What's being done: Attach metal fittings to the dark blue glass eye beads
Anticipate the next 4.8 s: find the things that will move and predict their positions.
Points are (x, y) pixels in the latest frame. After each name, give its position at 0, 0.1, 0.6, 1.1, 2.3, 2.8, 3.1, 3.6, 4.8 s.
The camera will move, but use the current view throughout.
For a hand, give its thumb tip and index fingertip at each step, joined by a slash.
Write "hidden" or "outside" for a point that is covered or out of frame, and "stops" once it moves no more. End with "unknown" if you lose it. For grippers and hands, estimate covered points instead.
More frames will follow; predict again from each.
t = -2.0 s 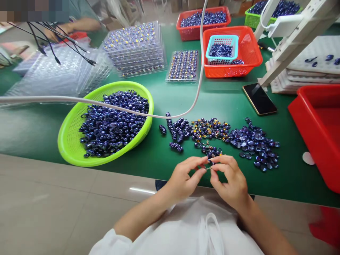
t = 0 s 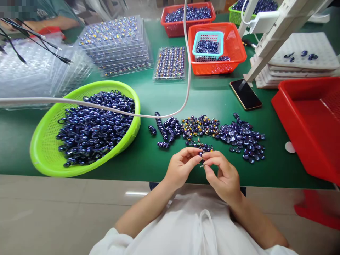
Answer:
blue eye bead with metal fitting: (202, 164) (202, 165) (205, 165) (205, 162) (200, 163) (205, 162) (206, 160) (214, 162) (211, 166)
left hand: (201, 157)/(201, 152) (201, 157)/(202, 152) (201, 163)/(203, 156) (204, 166)/(209, 160) (201, 161)/(200, 159) (204, 162)/(208, 158) (207, 164)/(209, 161) (204, 178)/(209, 179) (210, 158)/(209, 155)
right hand: (206, 166)/(205, 166) (206, 167)/(205, 167) (210, 165)/(209, 166) (207, 162)/(208, 166) (209, 166)/(208, 163) (208, 163)/(208, 164) (208, 161)/(210, 162) (215, 160)/(213, 159) (215, 166)/(212, 165)

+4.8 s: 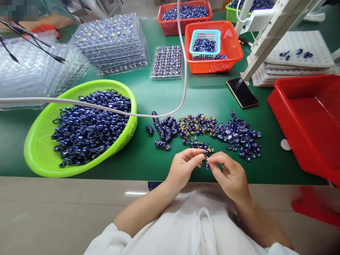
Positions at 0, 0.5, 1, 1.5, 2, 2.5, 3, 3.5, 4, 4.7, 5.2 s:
blue eye bead with metal fitting: (207, 164) (209, 162) (206, 164) (205, 165) (205, 166) (207, 165) (208, 165) (200, 156) (200, 159) (201, 163) (206, 165)
dark blue oval cap: hidden hidden hidden hidden hidden hidden hidden (219, 152) (204, 158) (204, 161) (207, 161)
left hand: (206, 156)/(206, 153) (206, 159)/(207, 155) (204, 162)/(209, 157) (202, 164)/(209, 158) (201, 164)/(208, 159) (203, 165)/(208, 160) (205, 162)/(210, 159) (201, 155)/(202, 150) (200, 158)/(201, 152) (198, 162)/(207, 154) (201, 166)/(210, 156)
right hand: (212, 164)/(208, 163) (214, 165)/(210, 160) (213, 165)/(209, 163) (211, 165)/(208, 163) (209, 163)/(207, 162) (208, 162)/(206, 163) (225, 154)/(222, 151) (223, 156)/(219, 153) (204, 162)/(205, 158) (203, 165)/(203, 161) (206, 163)/(205, 158)

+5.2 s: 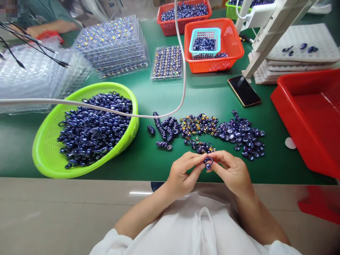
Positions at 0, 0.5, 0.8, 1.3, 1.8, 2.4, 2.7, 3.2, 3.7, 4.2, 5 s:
blue eye bead with metal fitting: (208, 165) (208, 170) (206, 171) (204, 172) (202, 171) (204, 167) (204, 172) (204, 168) (201, 168) (116, 135) hidden
dark blue oval cap: (209, 161) (208, 166) (207, 167) (207, 168) (204, 168) (206, 163) (207, 167) hidden hidden hidden hidden
left hand: (203, 166)/(211, 156) (205, 169)/(211, 163) (204, 168)/(209, 164) (203, 165)/(198, 161) (204, 164)/(199, 159) (205, 162)/(202, 163) (205, 165)/(202, 168) (213, 178)/(214, 160) (209, 177)/(210, 163) (130, 135)/(119, 123) (200, 161)/(203, 153)
right hand: (208, 163)/(207, 158) (207, 167)/(207, 164) (206, 166)/(205, 159) (208, 169)/(200, 163) (207, 169)/(199, 164) (208, 168)/(201, 161) (206, 170)/(200, 163) (206, 172)/(201, 171) (203, 172)/(197, 168) (220, 152)/(215, 142) (214, 150)/(209, 146)

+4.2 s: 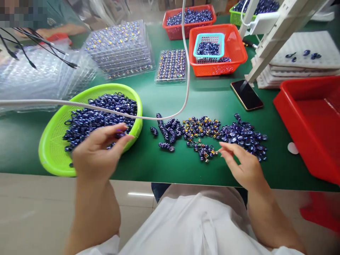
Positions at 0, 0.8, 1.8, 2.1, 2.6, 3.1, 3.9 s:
second blue eye bead with metal fitting: hidden (214, 153) (212, 162) (211, 167) (210, 166) (208, 164) (200, 169)
left hand: (134, 135)/(125, 123) (202, 163)/(205, 156) (207, 160)/(210, 157) (208, 166)/(208, 161) (210, 172)/(208, 170) (208, 167)/(207, 164) (196, 171)/(200, 168)
right hand: (223, 155)/(218, 145) (216, 152)/(211, 149) (216, 163)/(216, 162) (216, 167)/(215, 167) (210, 177)/(202, 166) (212, 167)/(210, 165) (204, 172)/(199, 168)

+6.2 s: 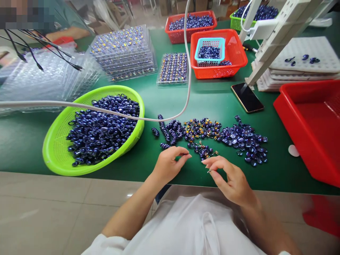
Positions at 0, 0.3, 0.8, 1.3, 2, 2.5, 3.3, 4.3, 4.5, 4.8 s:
left hand: (189, 155)/(189, 155) (201, 164)/(203, 163) (203, 162)/(203, 157) (210, 170)/(211, 162) (208, 173)/(211, 165) (204, 161)/(206, 158) (207, 164)/(208, 163) (206, 165)/(207, 164) (207, 165)/(208, 164) (208, 164)/(209, 160)
right hand: (213, 172)/(211, 174) (210, 175)/(207, 176) (212, 171)/(209, 172) (210, 164)/(210, 167) (205, 167)/(211, 169) (208, 162)/(207, 163) (210, 169)/(206, 167) (216, 170)/(208, 167) (214, 176)/(206, 177) (215, 171)/(212, 167)

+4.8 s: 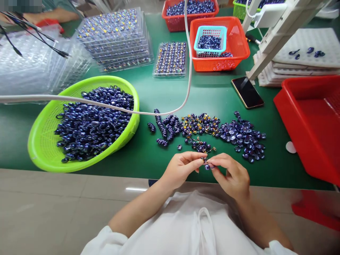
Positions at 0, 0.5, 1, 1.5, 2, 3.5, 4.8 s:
second blue eye bead with metal fitting: (208, 166) (205, 167) (204, 166) (205, 167) (207, 167) (203, 160) (204, 168)
left hand: (206, 161)/(207, 157) (207, 163)/(206, 159) (205, 164)/(207, 160) (204, 165)/(205, 161) (205, 166)/(206, 164) (204, 158)/(203, 154) (202, 164)/(207, 162)
right hand: (213, 167)/(210, 164) (211, 167)/(207, 163) (210, 165)/(206, 162) (209, 163)/(207, 163) (209, 163)/(207, 165) (210, 160)/(206, 156) (205, 164)/(201, 158)

